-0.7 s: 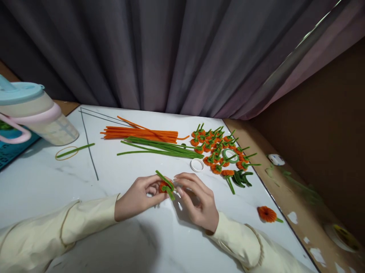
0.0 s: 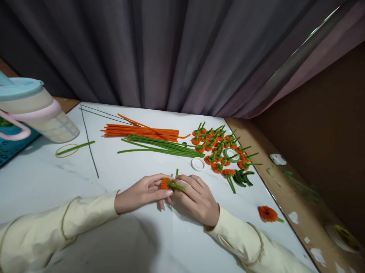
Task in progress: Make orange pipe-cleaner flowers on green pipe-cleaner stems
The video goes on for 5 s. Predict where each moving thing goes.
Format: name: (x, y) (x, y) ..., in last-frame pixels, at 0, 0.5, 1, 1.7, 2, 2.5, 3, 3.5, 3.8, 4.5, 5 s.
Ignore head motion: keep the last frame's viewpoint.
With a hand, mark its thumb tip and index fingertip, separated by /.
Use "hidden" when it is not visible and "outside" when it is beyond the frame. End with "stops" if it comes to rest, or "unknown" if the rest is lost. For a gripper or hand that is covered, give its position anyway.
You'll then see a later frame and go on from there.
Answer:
orange pipe-cleaner flower with green stem: (168, 184) (169, 185) (167, 182) (167, 181) (166, 180) (166, 180) (167, 181) (166, 180) (166, 180) (164, 178) (162, 183)
left hand: (173, 191)/(176, 188) (172, 181)/(173, 187) (169, 180)/(173, 178) (170, 181)/(174, 177) (168, 177)/(173, 174) (167, 176)/(173, 172) (168, 178)/(175, 173) (167, 178)/(174, 172) (168, 177)/(174, 172) (168, 169)/(174, 174) (170, 173)/(166, 186)
right hand: (177, 194)/(173, 193) (177, 195)/(173, 194) (176, 189)/(168, 188) (170, 185)/(177, 187) (170, 190)/(176, 184) (168, 193)/(173, 190) (169, 190)/(170, 202) (168, 192)/(172, 203) (168, 194)/(170, 202) (169, 198)/(169, 202) (175, 186)/(171, 187)

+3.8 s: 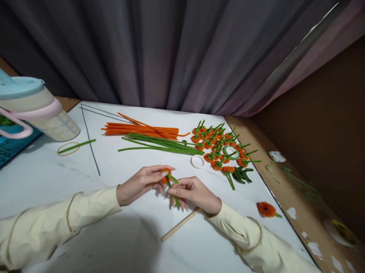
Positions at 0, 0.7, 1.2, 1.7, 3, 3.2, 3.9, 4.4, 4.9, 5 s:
orange pipe-cleaner flower with green stem: (167, 177) (164, 174) (163, 179) (162, 186) (164, 192) (164, 192) (167, 191) (164, 187) (169, 188) (170, 189)
left hand: (168, 174)/(174, 169) (168, 166)/(174, 171) (170, 169)/(166, 183) (171, 177)/(162, 187) (174, 183)/(166, 193) (173, 183)/(165, 193) (174, 196)/(174, 198) (171, 179)/(170, 185) (170, 186)/(176, 183) (170, 188)/(175, 184)
right hand: (168, 190)/(170, 198) (169, 193)/(169, 198) (175, 183)/(171, 183) (176, 189)/(168, 190) (185, 195)/(167, 194) (185, 194)/(168, 196) (172, 199)/(176, 203) (172, 194)/(174, 196) stops

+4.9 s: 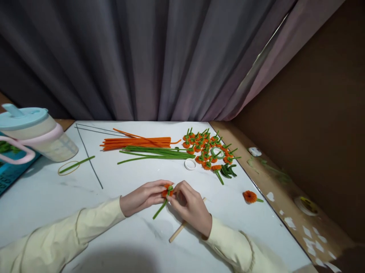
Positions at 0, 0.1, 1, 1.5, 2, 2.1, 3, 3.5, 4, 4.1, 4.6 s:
orange pipe-cleaner flower with green stem: (168, 190) (169, 191) (168, 194) (168, 201) (168, 204) (168, 205) (163, 191) (162, 176) (161, 180) (161, 179) (159, 182)
left hand: (169, 188)/(173, 185) (169, 190)/(172, 186) (172, 193)/(168, 194) (173, 200)/(168, 201) (172, 204)/(168, 203) (173, 205)/(168, 203) (167, 188)/(164, 188) (163, 176)/(162, 174) (162, 178)/(163, 176) (162, 181)/(164, 177) (157, 179)/(163, 179)
right hand: (171, 196)/(174, 198) (172, 195)/(174, 197) (177, 194)/(172, 193) (179, 200)/(170, 202) (178, 202)/(172, 206) (176, 204)/(172, 205) (171, 190)/(169, 193) (167, 178)/(163, 177) (166, 179)/(164, 181) (167, 179)/(163, 180) (164, 181)/(164, 186)

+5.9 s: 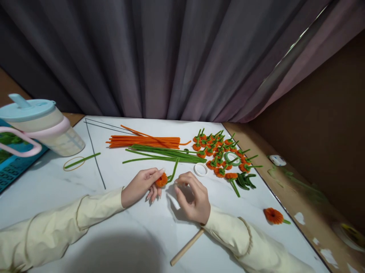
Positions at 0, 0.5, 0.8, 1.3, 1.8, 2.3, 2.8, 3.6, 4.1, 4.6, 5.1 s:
orange pipe-cleaner flower with green stem: (163, 180) (165, 186) (165, 186) (167, 179) (166, 177) (165, 177) (166, 175) (167, 181) (166, 187) (165, 191) (164, 192)
left hand: (166, 169)/(160, 183) (167, 177)/(161, 189) (164, 176)/(162, 191) (166, 179)/(163, 174) (164, 182)/(167, 173) (161, 178)/(165, 173) (161, 180)/(165, 175) (164, 182)/(169, 177) (171, 179)/(173, 185) (170, 180)/(173, 188) (170, 181)/(170, 188)
right hand: (179, 188)/(177, 185) (168, 191)/(168, 176) (169, 190)/(167, 180) (172, 184)/(170, 178) (174, 182)/(173, 173) (179, 182)/(178, 171) (180, 181)/(175, 180) (176, 185)/(171, 183) (174, 186)/(175, 184) (173, 191)/(175, 193) (179, 194)/(174, 203)

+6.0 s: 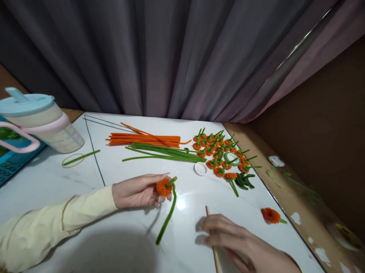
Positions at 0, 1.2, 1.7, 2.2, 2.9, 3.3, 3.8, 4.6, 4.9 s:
orange pipe-cleaner flower with green stem: (165, 187) (166, 193) (167, 195) (168, 197) (167, 190) (167, 191) (165, 191) stops
wooden stick: (213, 243) (183, 197) (186, 203) (186, 198) (181, 198) hidden hidden (182, 197) (183, 198)
left hand: (170, 175)/(172, 183) (170, 186)/(174, 187) (174, 188)/(182, 187) (175, 191)/(184, 193) (172, 180)/(177, 187) (173, 182)/(180, 189) (172, 182)/(174, 196) (173, 180)/(170, 197) (173, 179)/(175, 193)
right hand: (224, 243)/(200, 243) (200, 207)/(176, 189) (187, 198)/(174, 199) (181, 197)/(177, 206) (198, 210)/(175, 187) (199, 210)/(172, 188) (185, 204)/(172, 187) (179, 201)/(167, 197) (178, 200)/(165, 194)

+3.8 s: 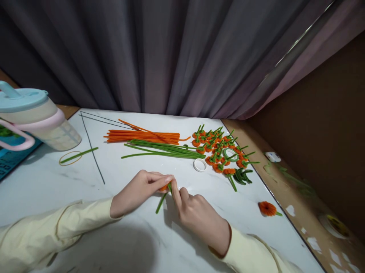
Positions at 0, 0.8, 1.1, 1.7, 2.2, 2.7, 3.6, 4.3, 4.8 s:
orange pipe-cleaner flower with green stem: (166, 187) (166, 186) (166, 185) (167, 186) (168, 187) (169, 187) (171, 187) (172, 187) (171, 182)
left hand: (173, 178)/(174, 192) (173, 177)/(171, 193) (174, 176)/(176, 189) (173, 176)/(171, 194) (174, 179)/(180, 183) (174, 179)/(179, 186) (175, 180)/(181, 183) (175, 183)/(182, 181) (173, 175)/(182, 176)
right hand: (186, 200)/(172, 183) (180, 197)/(168, 193) (179, 196)/(166, 190) (181, 197)/(166, 196) (182, 199)/(170, 184) (185, 197)/(172, 203) (182, 200)/(168, 177) (181, 194)/(169, 194) (175, 189)/(168, 176)

